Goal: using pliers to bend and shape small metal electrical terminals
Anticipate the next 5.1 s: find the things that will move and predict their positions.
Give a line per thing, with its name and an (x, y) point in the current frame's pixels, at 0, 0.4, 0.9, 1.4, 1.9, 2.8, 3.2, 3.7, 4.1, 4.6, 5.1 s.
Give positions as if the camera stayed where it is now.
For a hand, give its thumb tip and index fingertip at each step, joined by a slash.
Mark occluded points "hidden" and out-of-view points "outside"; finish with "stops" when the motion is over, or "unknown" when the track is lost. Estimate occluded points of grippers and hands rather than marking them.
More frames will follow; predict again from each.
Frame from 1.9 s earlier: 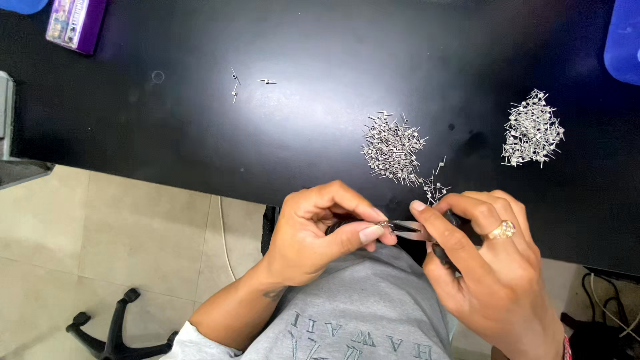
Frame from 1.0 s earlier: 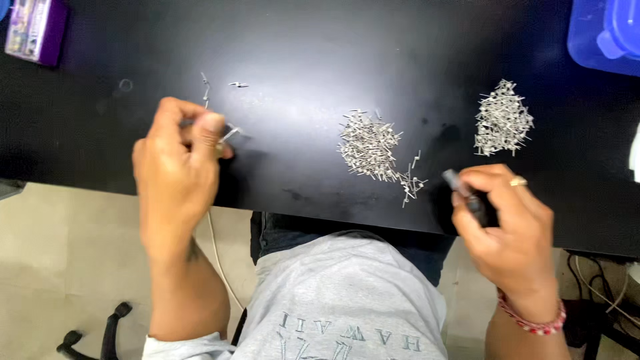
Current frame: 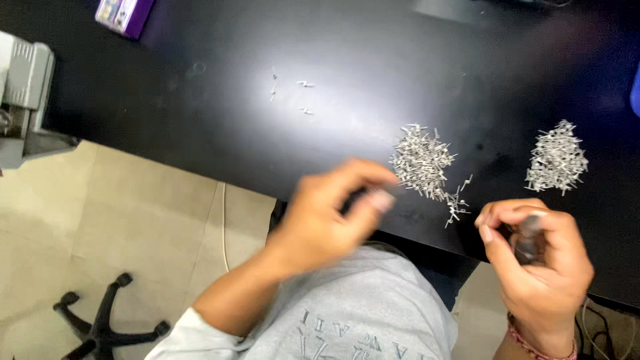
black-handled pliers: (529, 240) (528, 257) (511, 243) (475, 252) (472, 247) (459, 252) (466, 252) (468, 259) (461, 257) (451, 269) (503, 217)
small black-handled pin tool: (355, 198) (420, 253) (425, 241) (410, 232) (412, 239) (380, 219) (391, 238) (406, 246) (392, 238) (374, 241) (278, 132)
small coiled metal terminal: hidden (463, 247) (452, 243) (429, 211) (431, 218) (418, 220) (422, 220) (417, 230) (412, 234) (407, 256) (309, 106)
left hand: (383, 198)/(394, 184) (448, 251)/(456, 249) (446, 247)/(440, 229) (423, 217)/(426, 212) (426, 224)/(431, 216) (420, 214)/(418, 220) (420, 231)/(422, 224) (417, 232)/(419, 230) (412, 241)/(411, 232) (410, 255)/(405, 251) (305, 107)/(282, 118)
right hand: (484, 227)/(509, 225) (469, 253)/(500, 245) (463, 247)/(485, 239) (467, 247)/(461, 222) (463, 242)/(453, 219) (452, 256)/(439, 225) (459, 251)/(449, 224) (464, 254)/(455, 234) (469, 252)/(453, 229) (456, 260)/(437, 241) (502, 211)/(496, 207)

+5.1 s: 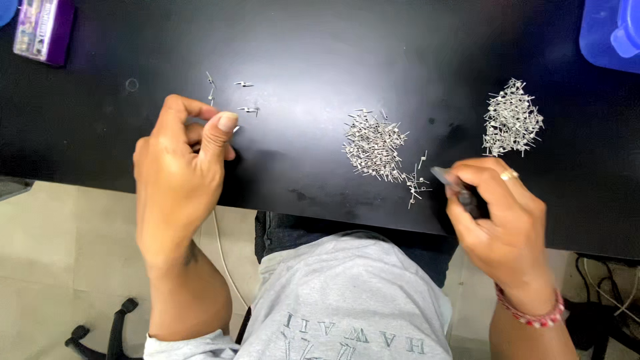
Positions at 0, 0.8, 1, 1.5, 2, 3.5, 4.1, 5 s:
black-handled pliers: (457, 189) (471, 187) (468, 194) (474, 207) (459, 217) (420, 237) (423, 238) (403, 277)
small black-handled pin tool: (210, 140) (366, 209) (364, 215) (368, 222) (362, 219) (341, 228) (351, 235) (316, 269)
small coiled metal terminal: hidden (411, 200) (412, 205) (413, 215) (396, 203) (377, 213) (369, 214) (354, 280)
left hand: (229, 110)/(214, 124) (399, 210)/(403, 206) (400, 214)/(403, 211) (399, 219)/(403, 207) (381, 210)/(390, 202) (370, 230)/(363, 224) (364, 220)/(368, 189) (347, 272)/(347, 272)
right hand: (456, 183)/(448, 181) (420, 199)/(443, 189) (421, 201)/(438, 193) (425, 215)/(444, 201) (431, 224)/(434, 203) (414, 233)/(396, 211) (422, 237)/(407, 212) (412, 262)/(387, 248)

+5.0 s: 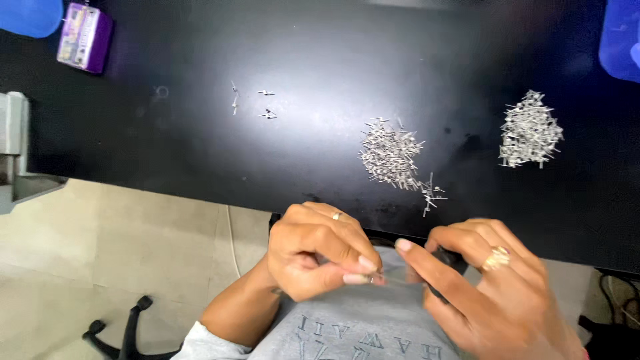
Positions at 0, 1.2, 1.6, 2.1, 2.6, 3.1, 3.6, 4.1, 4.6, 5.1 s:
black-handled pliers: (420, 278) (511, 217) (509, 240) (479, 220) (444, 231) (437, 224) (430, 227) (420, 244) (431, 255) (446, 236)
small black-handled pin tool: (335, 265) (357, 203) (398, 237) (357, 214) (363, 219) (359, 214) (350, 211) (349, 234) (356, 235) (352, 227)
small coiled metal terminal: (372, 277) (274, 112) stops
small coiled metal terminal: hidden (457, 199) (439, 235) (402, 201) (382, 198) (391, 199) (384, 197) (376, 218) (383, 232) (365, 211)
left hand: (365, 269)/(365, 269) (370, 211)/(379, 191) (424, 242)/(430, 225) (392, 209)/(400, 200) (379, 208)/(370, 200) (383, 214)/(377, 201) (383, 208)/(386, 187) (369, 208)/(369, 217) (377, 246)/(364, 238) (355, 212)/(363, 208)
right hand: (429, 264)/(404, 249) (467, 208)/(487, 208) (448, 241)/(478, 233) (459, 231)/(451, 198) (434, 229)/(422, 204) (427, 223)/(414, 195) (427, 231)/(415, 201) (425, 244)/(401, 216) (433, 248)/(405, 226) (444, 237)/(430, 209)

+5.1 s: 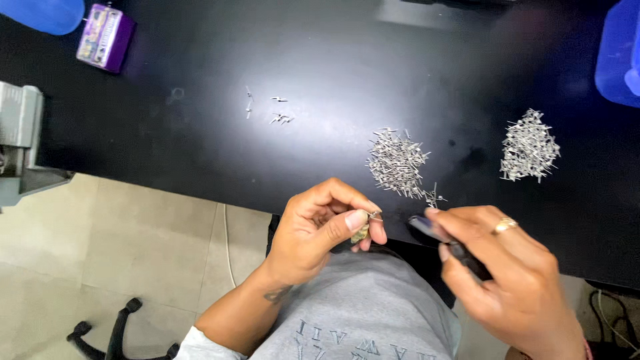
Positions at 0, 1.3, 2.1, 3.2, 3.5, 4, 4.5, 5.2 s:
black-handled pliers: (448, 243) (485, 236) (479, 237) (437, 234) (432, 240) (437, 245) stops
small black-handled pin tool: (360, 232) (395, 238) (393, 236) (379, 229) (357, 219) (366, 232) (381, 238) (354, 227)
small coiled metal terminal: (375, 216) (292, 114) stops
small coiled metal terminal: hidden (432, 233) (431, 234) (402, 208) (398, 214) (395, 219) (393, 224) (389, 229)
left hand: (363, 217)/(371, 214) (419, 240)/(421, 231) (415, 243)/(415, 219) (389, 214)/(390, 209) (390, 208)/(389, 213) (391, 232)/(387, 223) (390, 222)/(394, 222) (387, 233)/(383, 224)
right hand: (446, 245)/(433, 218) (439, 241)/(459, 231) (437, 242)/(453, 229) (428, 234)/(421, 216) (428, 239)/(413, 218) (432, 244)/(421, 224) (436, 244)/(421, 226) (444, 245)/(422, 220)

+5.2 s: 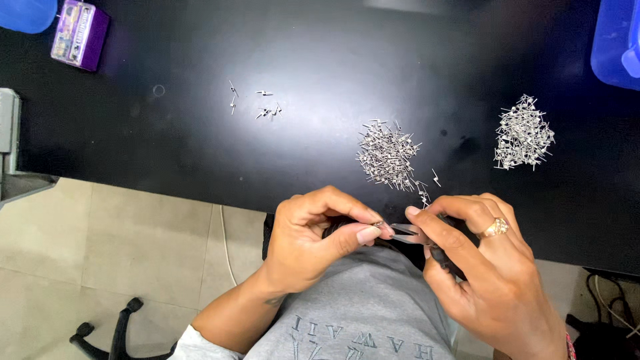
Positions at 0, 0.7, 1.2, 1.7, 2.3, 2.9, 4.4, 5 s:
black-handled pliers: (426, 242) (409, 275) (507, 206) (519, 207) (529, 192) (486, 201) (434, 223) (422, 219)
small black-handled pin tool: (342, 226) (313, 269) (228, 162) (226, 157) (251, 178) (303, 200) (361, 212) (336, 199)
small coiled metal terminal: (381, 224) (352, 284) (278, 134) stops
left hand: (375, 231)/(371, 222) (344, 274)/(349, 273) (262, 138)/(241, 136) (242, 160)/(244, 147) (262, 182)/(279, 172) (322, 201)/(334, 190) (365, 192)/(376, 186) (372, 188)/(372, 193)
right hand: (435, 241)/(412, 216) (421, 263)/(405, 247) (495, 205)/(506, 194) (504, 201)/(519, 191) (516, 185)/(530, 180) (465, 192)/(470, 184) (429, 219)/(414, 195) (418, 218)/(401, 192)

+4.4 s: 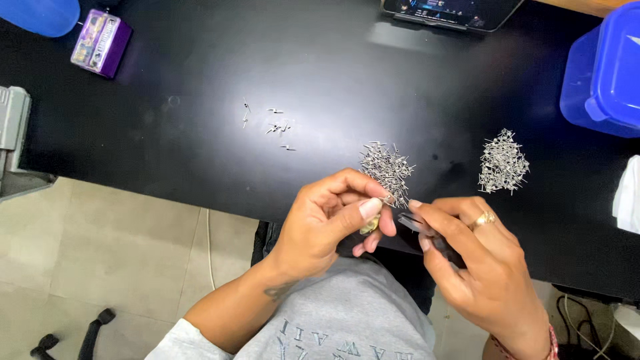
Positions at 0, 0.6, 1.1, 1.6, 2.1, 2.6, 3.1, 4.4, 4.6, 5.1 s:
black-handled pliers: (432, 236) (421, 233) (425, 242) (423, 246) (420, 244) (410, 260) (456, 233) (470, 243) (463, 242) (432, 240)
small black-handled pin tool: (370, 223) (347, 210) (351, 231) (369, 237) (344, 225) (330, 236) (248, 159) (380, 239) (382, 241) (372, 228)
small coiled metal terminal: (386, 201) (388, 205) (390, 215) (388, 223) (385, 229) (372, 250) (273, 154) (255, 156) stops
small coiled metal terminal: hidden hidden hidden hidden hidden hidden hidden (417, 237) (412, 239) (389, 207)
left hand: (375, 205)/(383, 201) (381, 203)/(379, 207) (379, 230)/(378, 218) (380, 224)/(382, 222) (376, 232)/(375, 224) (365, 250)/(359, 245) (265, 143)/(260, 143) (403, 245)/(402, 225) (406, 245)/(402, 225) (379, 212)/(384, 207)
right hand: (427, 233)/(415, 210) (417, 232)/(404, 207) (422, 241)/(407, 215) (428, 246)/(410, 221) (423, 243)/(405, 214) (420, 253)/(399, 230) (449, 232)/(447, 224) (424, 245)/(447, 236) (421, 246)/(440, 239) (426, 239)/(416, 216)

